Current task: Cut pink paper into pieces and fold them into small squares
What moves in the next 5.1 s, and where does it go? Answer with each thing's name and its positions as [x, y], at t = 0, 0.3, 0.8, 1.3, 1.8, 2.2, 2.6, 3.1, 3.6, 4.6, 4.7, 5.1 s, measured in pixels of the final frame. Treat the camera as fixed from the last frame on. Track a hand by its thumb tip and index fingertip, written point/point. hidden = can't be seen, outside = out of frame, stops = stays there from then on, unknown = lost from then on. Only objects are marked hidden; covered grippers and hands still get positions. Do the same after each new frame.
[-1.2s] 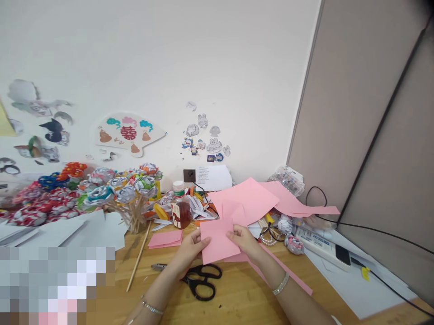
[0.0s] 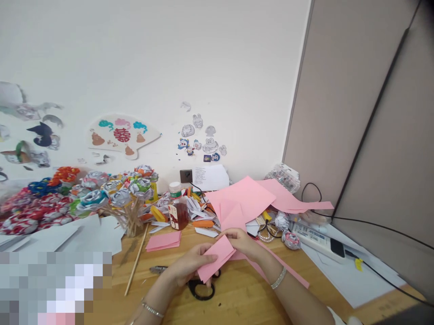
small pink paper sheet: [216, 258] [215, 260] [217, 258] [217, 258] [216, 256] [214, 250] [214, 250] [214, 250] [215, 249] [214, 269] [215, 268] [216, 263]
left hand: [219, 257]/[222, 254] [219, 260]/[222, 259] [221, 258]/[223, 255] [220, 258]/[222, 255] [221, 257]/[221, 252] [219, 250]/[217, 247] [218, 251]/[220, 254] [219, 249]/[218, 253] [220, 250]/[220, 252] [216, 240]/[213, 252] [215, 240]/[214, 251] [217, 241]/[219, 250]
right hand: [223, 242]/[217, 240] [222, 243]/[215, 241] [223, 236]/[216, 236] [224, 233]/[217, 235] [224, 231]/[217, 234] [223, 237]/[217, 226] [224, 236]/[218, 225] [224, 234]/[217, 225] [224, 237]/[218, 224] [221, 247]/[214, 233] [222, 246]/[215, 233] [222, 243]/[217, 230]

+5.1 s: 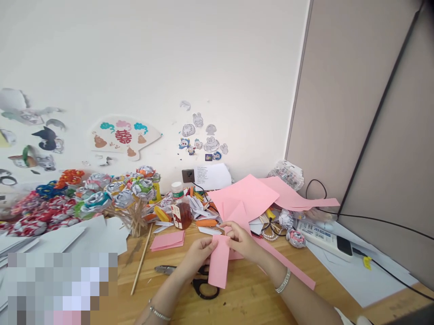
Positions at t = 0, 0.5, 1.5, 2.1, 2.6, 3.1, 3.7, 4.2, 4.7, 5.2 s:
small pink paper sheet: [219, 262] [219, 249] [225, 235] [219, 254] [214, 265] [212, 274] [219, 249] [220, 243] [216, 256] [212, 275]
left hand: [220, 240]/[222, 249] [220, 239]/[220, 250] [215, 238]/[220, 234] [217, 242]/[210, 251] [215, 240]/[208, 249] [216, 239]/[213, 250] [218, 240]/[211, 248] [215, 238]/[209, 248] [215, 241]/[206, 251] [217, 242]/[211, 254]
right hand: [226, 242]/[220, 229] [229, 235]/[225, 222] [237, 226]/[236, 215] [230, 238]/[224, 226] [227, 247]/[219, 233] [225, 254]/[215, 240] [230, 236]/[226, 223] [232, 232]/[229, 219] [228, 242]/[221, 228] [224, 255]/[214, 240]

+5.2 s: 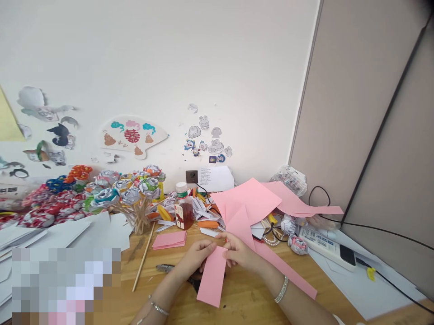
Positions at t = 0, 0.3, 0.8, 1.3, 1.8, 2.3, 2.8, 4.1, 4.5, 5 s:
small pink paper sheet: [213, 276] [216, 266] [219, 253] [224, 244] [221, 231] [212, 236] stops
left hand: [219, 243]/[213, 255] [218, 241]/[216, 257] [220, 248]/[211, 264] [218, 245]/[209, 259] [226, 257]/[221, 230] [217, 236]/[212, 228] [218, 238]/[217, 231] unknown
right hand: [226, 257]/[216, 241] [228, 250]/[220, 235] [230, 239]/[226, 225] [234, 233]/[232, 221] [231, 232]/[230, 221] [222, 239]/[222, 234] [220, 245]/[219, 241] [227, 246]/[227, 253] [225, 245]/[226, 252] [224, 238]/[231, 247]

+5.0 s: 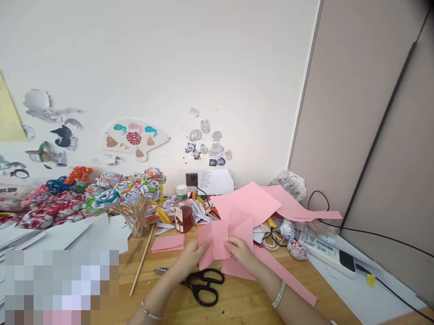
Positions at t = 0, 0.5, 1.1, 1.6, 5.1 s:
small pink paper sheet: [213, 243] [213, 244] [210, 232] [195, 212] [226, 198]
black-handled scissors: [195, 283] [195, 283] [195, 283] [194, 279] [238, 226]
left hand: [211, 240]/[213, 249] [210, 239]/[210, 248] [205, 235]/[202, 245] [189, 218]/[187, 226] [221, 207]/[221, 213]
right hand: [224, 243]/[230, 252] [225, 241]/[230, 250] [225, 242]/[223, 241] [206, 300]/[202, 286] [227, 246]/[223, 241]

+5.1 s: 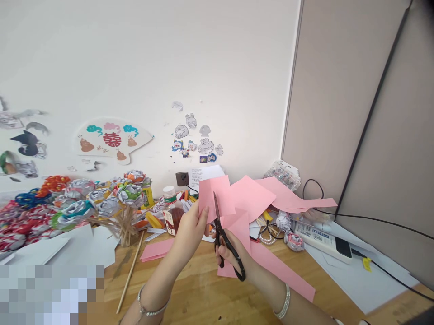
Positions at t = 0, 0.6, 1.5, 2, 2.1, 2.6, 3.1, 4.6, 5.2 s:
small pink paper sheet: [215, 198] [214, 198] [212, 198] [209, 197] [208, 197] [212, 199] [211, 199] [215, 206] [211, 212]
left hand: [210, 207]/[210, 214] [209, 207]/[210, 212] [209, 206]/[209, 213] [208, 204]/[206, 213] [209, 203]/[206, 212] [212, 204]/[212, 194] [212, 205]/[214, 197] [217, 210]/[217, 201] [215, 216]/[215, 214]
right hand: [219, 249]/[215, 243] [218, 245]/[214, 242] [217, 245]/[217, 242] [217, 245]/[217, 244] [217, 244]/[218, 245] [221, 238]/[219, 242] stops

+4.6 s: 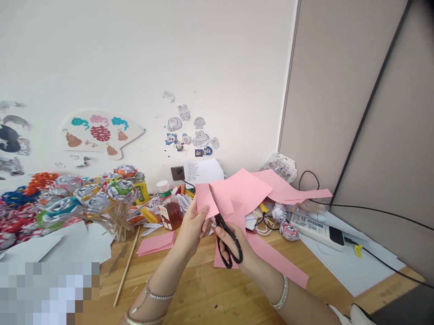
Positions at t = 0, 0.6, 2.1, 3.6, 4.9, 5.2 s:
small pink paper sheet: [209, 200] [205, 206] [197, 225] [174, 240] [185, 240] [183, 238]
black-handled scissors: [221, 223] [219, 226] [213, 238] [193, 287] stops
pink paper half-sheet piece: hidden [219, 202] [216, 219] [202, 241] [195, 233] [187, 239]
left hand: [211, 204]/[212, 194] [209, 210]/[209, 207] [204, 228]/[202, 231] [176, 229]/[182, 231] [186, 229]/[190, 228] [189, 231]/[192, 229]
right hand: [217, 227]/[216, 234] [215, 229]/[214, 240] [209, 237]/[205, 249] [208, 251]/[208, 228] [197, 235]/[199, 235] [196, 239]/[195, 230]

